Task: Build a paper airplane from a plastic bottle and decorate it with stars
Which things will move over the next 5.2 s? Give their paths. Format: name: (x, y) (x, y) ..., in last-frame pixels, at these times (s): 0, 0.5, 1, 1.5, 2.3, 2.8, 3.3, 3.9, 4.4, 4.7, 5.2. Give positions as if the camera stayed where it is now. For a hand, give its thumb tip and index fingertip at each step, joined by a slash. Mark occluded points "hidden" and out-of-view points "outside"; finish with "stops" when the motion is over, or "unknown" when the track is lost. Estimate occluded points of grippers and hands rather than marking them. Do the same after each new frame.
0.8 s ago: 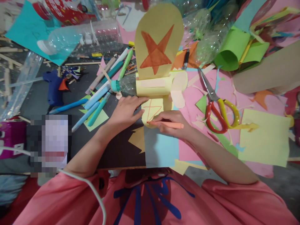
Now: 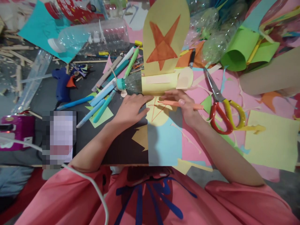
orange marker: (181, 104) (183, 102) (179, 102) (176, 102) (182, 105) (184, 107) (170, 109) (172, 111) (180, 111) (183, 112) (186, 111)
right hand: (176, 99)/(164, 95) (165, 100)/(163, 101) (163, 100)/(164, 100) (161, 101)/(160, 100) (167, 106)/(169, 111) (171, 113)/(174, 117) (156, 109)/(156, 107) (158, 111)/(159, 113) (164, 113)/(169, 117) (166, 115)/(173, 118) (169, 117)/(181, 119)

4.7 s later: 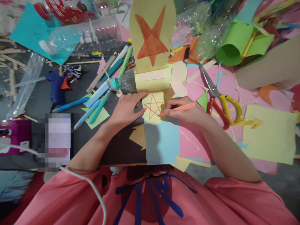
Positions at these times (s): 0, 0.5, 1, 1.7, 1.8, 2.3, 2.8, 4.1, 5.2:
orange marker: (179, 109) (182, 108) (174, 98) (173, 101) (173, 102) (173, 101) (173, 100) (175, 100) (175, 101)
right hand: (162, 113)/(170, 116) (165, 115)/(177, 116) (160, 95)/(160, 98) (157, 101)/(159, 103) (158, 101)/(160, 103) (158, 101)/(159, 103) (159, 98)/(161, 100) (160, 99)/(163, 102) (162, 100)/(163, 104)

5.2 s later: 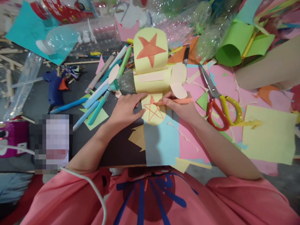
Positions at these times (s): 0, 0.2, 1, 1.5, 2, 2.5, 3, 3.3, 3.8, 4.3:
orange marker: (175, 102) (174, 102) (164, 108) (165, 108) (166, 108) (166, 108) stops
right hand: (161, 101)/(163, 105) (160, 101)/(162, 104) (151, 107)/(149, 108) (151, 107)/(150, 109) (152, 106)/(151, 109) (152, 105)/(152, 108) (153, 105)/(153, 108) stops

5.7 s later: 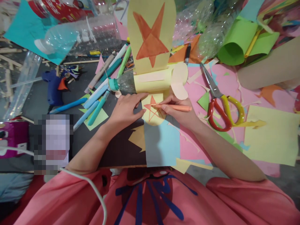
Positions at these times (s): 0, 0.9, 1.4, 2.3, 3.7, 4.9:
orange marker: (172, 108) (174, 112) (172, 114) (173, 114) (175, 112) (175, 112)
right hand: (157, 106)/(159, 108) (158, 109)/(163, 115) (156, 113)/(161, 117) (158, 113)/(161, 117) (162, 112)/(165, 117) (162, 112)/(166, 117)

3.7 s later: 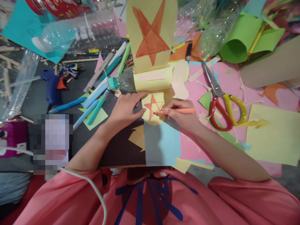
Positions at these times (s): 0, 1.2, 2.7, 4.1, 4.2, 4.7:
right hand: (162, 111)/(166, 117) (162, 112)/(166, 117) (160, 103)/(163, 109) (160, 108)/(166, 114) (161, 105)/(168, 112) (162, 105)/(164, 110)

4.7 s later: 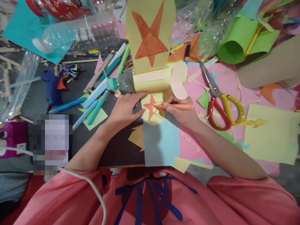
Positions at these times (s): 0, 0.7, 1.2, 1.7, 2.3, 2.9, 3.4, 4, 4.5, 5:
orange marker: (175, 107) (177, 105) (175, 108) (177, 105) (178, 106) (177, 106) (180, 105) (181, 105) (180, 105) (177, 106)
right hand: (161, 105)/(164, 110) (163, 102)/(164, 107) (161, 108)/(165, 113) (165, 102)/(166, 108) (162, 107)/(168, 113) (162, 105)/(166, 111) (167, 103)/(170, 110) (166, 104)/(169, 111) stops

